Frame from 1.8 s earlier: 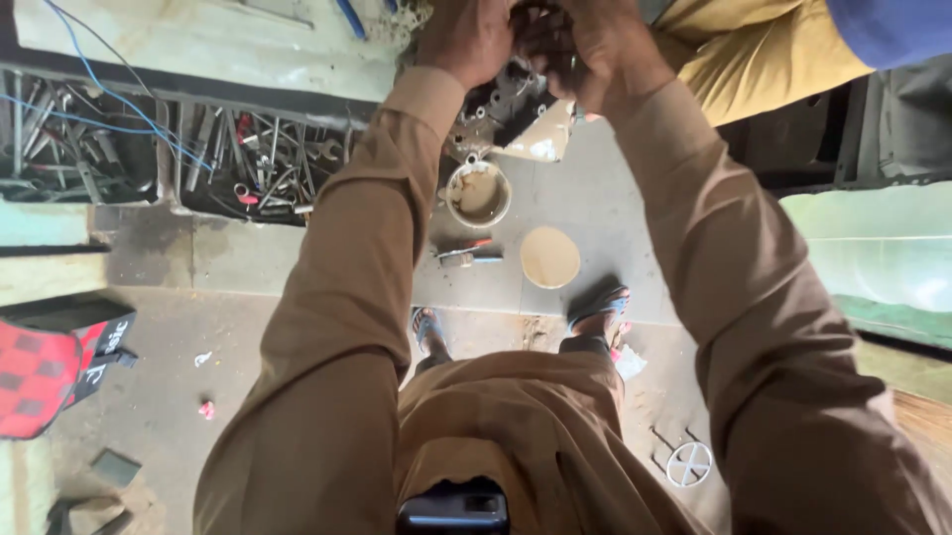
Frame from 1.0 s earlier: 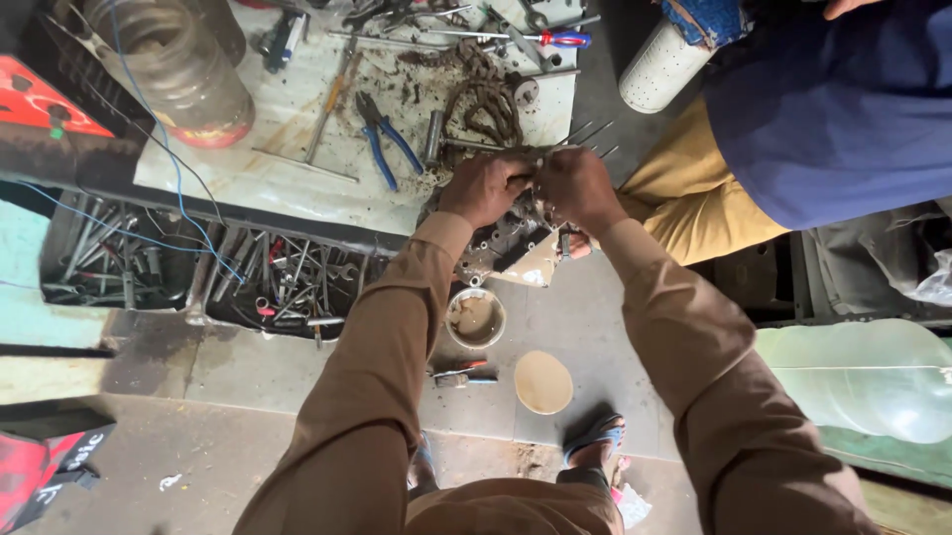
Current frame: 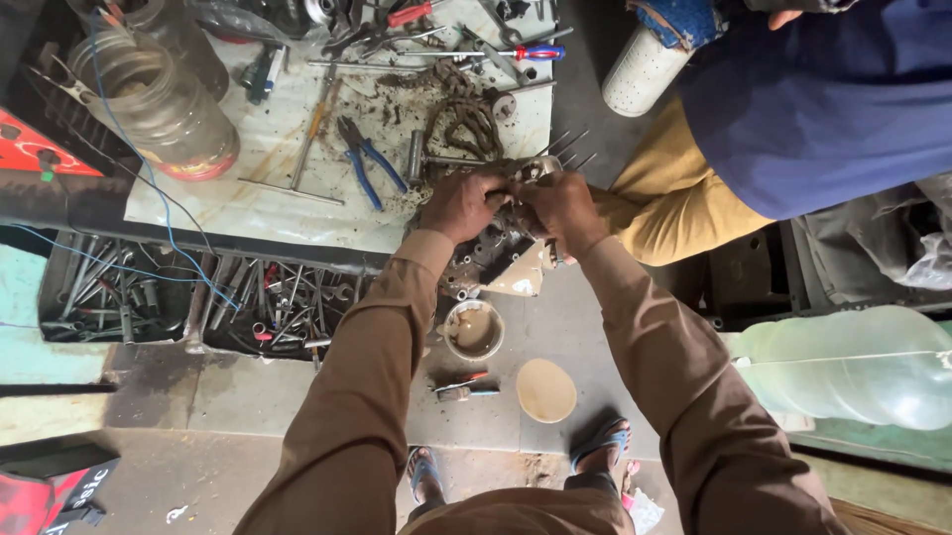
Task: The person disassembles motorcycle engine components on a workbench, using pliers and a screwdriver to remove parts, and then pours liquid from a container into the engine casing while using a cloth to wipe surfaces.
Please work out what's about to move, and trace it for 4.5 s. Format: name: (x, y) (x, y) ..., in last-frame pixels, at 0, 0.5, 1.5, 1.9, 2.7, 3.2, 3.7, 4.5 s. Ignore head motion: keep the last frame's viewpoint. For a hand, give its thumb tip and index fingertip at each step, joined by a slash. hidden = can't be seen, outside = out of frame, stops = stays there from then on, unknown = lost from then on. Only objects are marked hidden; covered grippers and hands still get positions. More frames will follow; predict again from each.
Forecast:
right hand: (515, 183)/(516, 197) (511, 185)/(508, 204) (519, 187)/(529, 190) (512, 191)/(513, 209) (524, 181)/(526, 197) (505, 196)/(507, 211) (523, 186)/(529, 205) (530, 204)/(534, 185)

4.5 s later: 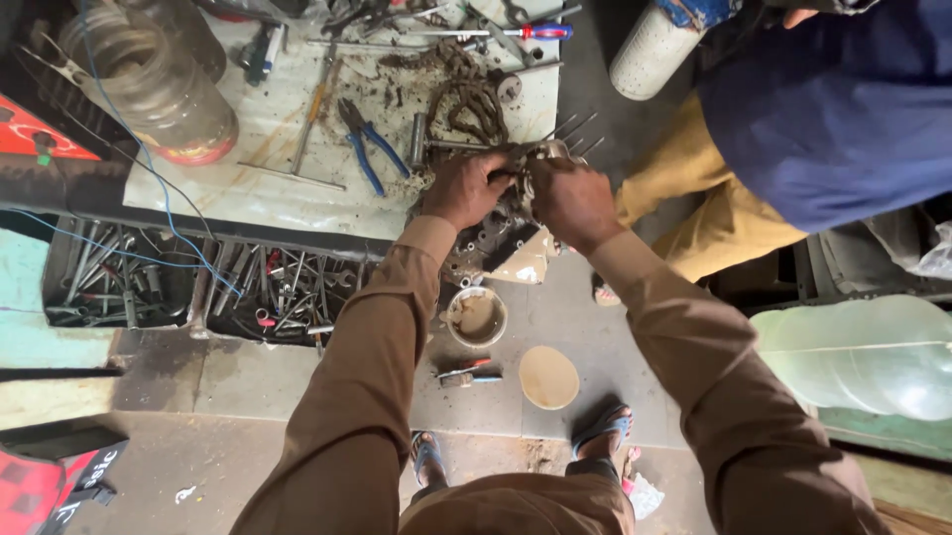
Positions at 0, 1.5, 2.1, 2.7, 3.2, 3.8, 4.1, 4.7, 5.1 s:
left hand: (512, 179)/(511, 162) (512, 181)/(512, 165) (511, 182)/(507, 166) (510, 184)/(506, 169) (512, 181)/(509, 167) (509, 182)/(509, 163) (493, 176)/(501, 151) (483, 149)/(497, 142) (483, 148)/(495, 142)
right hand: (536, 188)/(540, 169) (523, 186)/(516, 167) (541, 177)/(543, 189) (531, 198)/(527, 185) (532, 175)/(524, 158) (544, 184)/(542, 179) (533, 178)/(535, 180) (527, 182)/(527, 177) (529, 173)/(527, 174)

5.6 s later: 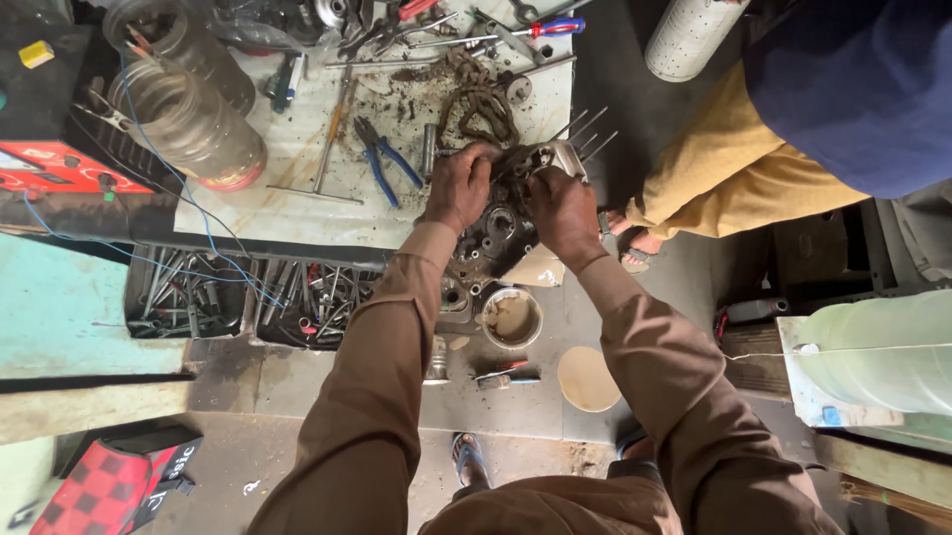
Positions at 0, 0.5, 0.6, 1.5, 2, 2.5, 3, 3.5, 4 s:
grimy crankcase half with shaft and studs: (507, 214) (502, 216) (502, 216) (511, 210) (517, 209) (519, 207) (520, 207) (498, 223) (518, 198)
long steel bolt: hidden hidden hidden hidden (556, 187) (552, 176) (511, 99) hidden hidden
left hand: (483, 157)/(497, 150) (483, 159)/(498, 150) (484, 160)/(498, 150) (488, 162)/(502, 158) (498, 166)/(508, 161) (510, 167)/(509, 156) (501, 163)/(491, 171) (499, 164)/(488, 170) (502, 175)/(493, 174)
right hand: (532, 180)/(533, 184) (524, 192)/(525, 190) (524, 190)/(523, 185) (536, 180)/(537, 187) (573, 193)/(571, 201) (570, 191)/(564, 197) (526, 106)/(522, 114) (487, 111)/(484, 108) (534, 91)/(534, 87)

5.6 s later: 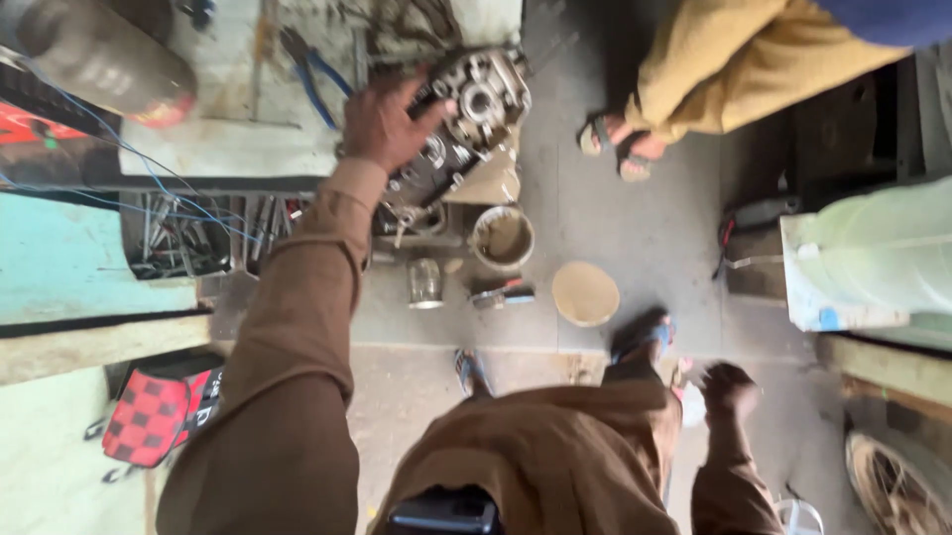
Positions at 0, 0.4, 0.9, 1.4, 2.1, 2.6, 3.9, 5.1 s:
grimy crankcase half with shaft and studs: (454, 122) (469, 126) (476, 133) (462, 119) (449, 108) (437, 128) stops
crankcase half with round bearing and studs: hidden hidden hidden hidden hidden (419, 68) (412, 93) (401, 95)
metal hammer: (408, 64) (408, 64) (408, 64) (408, 64) (408, 64) (408, 64) outside (470, 29)
left hand: (450, 113)/(432, 83) (453, 97)/(437, 90) (463, 115)/(424, 83) (421, 108)/(384, 86) (430, 115)/(373, 117) (394, 132)/(378, 212) (367, 125)/(384, 189) (367, 120)/(373, 163)
right hand: (709, 362)/(712, 365) (711, 445)/(708, 450) (782, 381)/(777, 383) (878, 268)/(867, 267) (634, 17)/outside (528, 23)/(527, 19) outside outside/(460, 8)

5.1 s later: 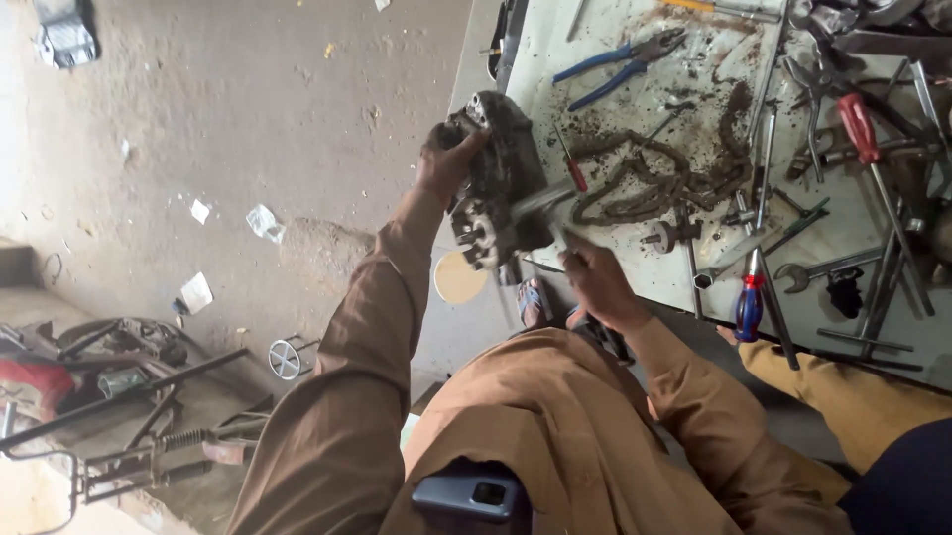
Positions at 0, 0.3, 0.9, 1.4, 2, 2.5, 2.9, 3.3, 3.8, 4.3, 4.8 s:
grimy crankcase half with shaft and studs: (479, 190) (477, 196) (476, 198) (476, 194) (492, 180) (496, 165) (496, 162) (491, 166) (479, 169) (459, 165) (449, 165)
crankcase half with round bearing and studs: (521, 166) (522, 181) (522, 175) (521, 183) (543, 165) (544, 153) (544, 151) (540, 148) (532, 162) (521, 162) (512, 160)
metal hammer: (565, 242) (615, 243) (563, 268) (592, 251) (618, 252) (592, 245) (535, 261) (571, 245) (651, 246) (650, 240) (650, 248)
left hand: (483, 134)/(468, 130) (486, 139)/(468, 134) (489, 149)/(452, 127) (498, 168)/(424, 136) (516, 154)/(454, 116) (517, 134)/(463, 102) (513, 134)/(471, 107) (509, 132)/(471, 107) (483, 132)/(471, 120) (458, 129)/(461, 124) (434, 133)/(453, 138)
right hand: (581, 242)/(575, 237) (593, 246)/(588, 230) (565, 273)/(556, 262) (582, 259)/(579, 240) (610, 250)/(604, 234) (589, 250)/(587, 230) (554, 272)/(548, 254) (584, 250)/(578, 239) (642, 244)/(645, 222) (622, 234)/(643, 221) (519, 227)/(544, 192)

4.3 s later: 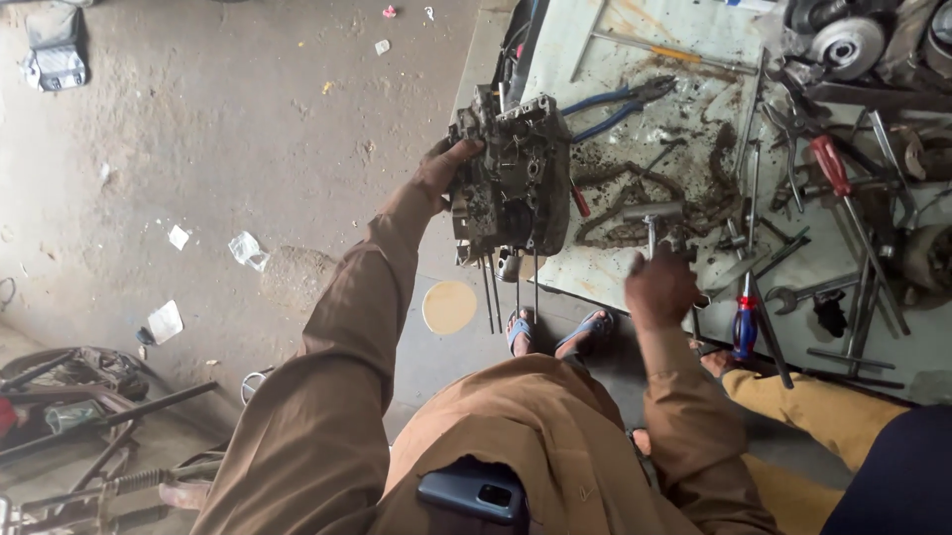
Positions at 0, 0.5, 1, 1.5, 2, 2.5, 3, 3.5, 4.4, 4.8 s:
grimy crankcase half with shaft and studs: (474, 178) (464, 178) (451, 184) (426, 196) (422, 204) (423, 202) (420, 197) (429, 172) (694, 97) (698, 147)
crankcase half with round bearing and studs: (533, 178) (525, 175) (525, 177) (525, 192) (527, 192) (524, 195) (518, 193) stops
left hand: (478, 143)/(477, 141) (454, 146)/(467, 154) (432, 151)/(456, 163) (395, 166)/(427, 173) (387, 173)/(421, 175) (382, 178)/(418, 174) (373, 174)/(411, 166) (389, 146)/(435, 131) (469, 172)/(475, 165) (447, 282)/(449, 280)
right hand: (627, 249)/(646, 237) (532, 238)/(555, 206) (535, 234)/(544, 223) (546, 246)/(551, 236) (548, 245)/(569, 227) (538, 220)/(580, 204) (536, 216)/(580, 181) (446, 289)/(458, 283) (674, 239)/(706, 234) (686, 255)/(720, 243)

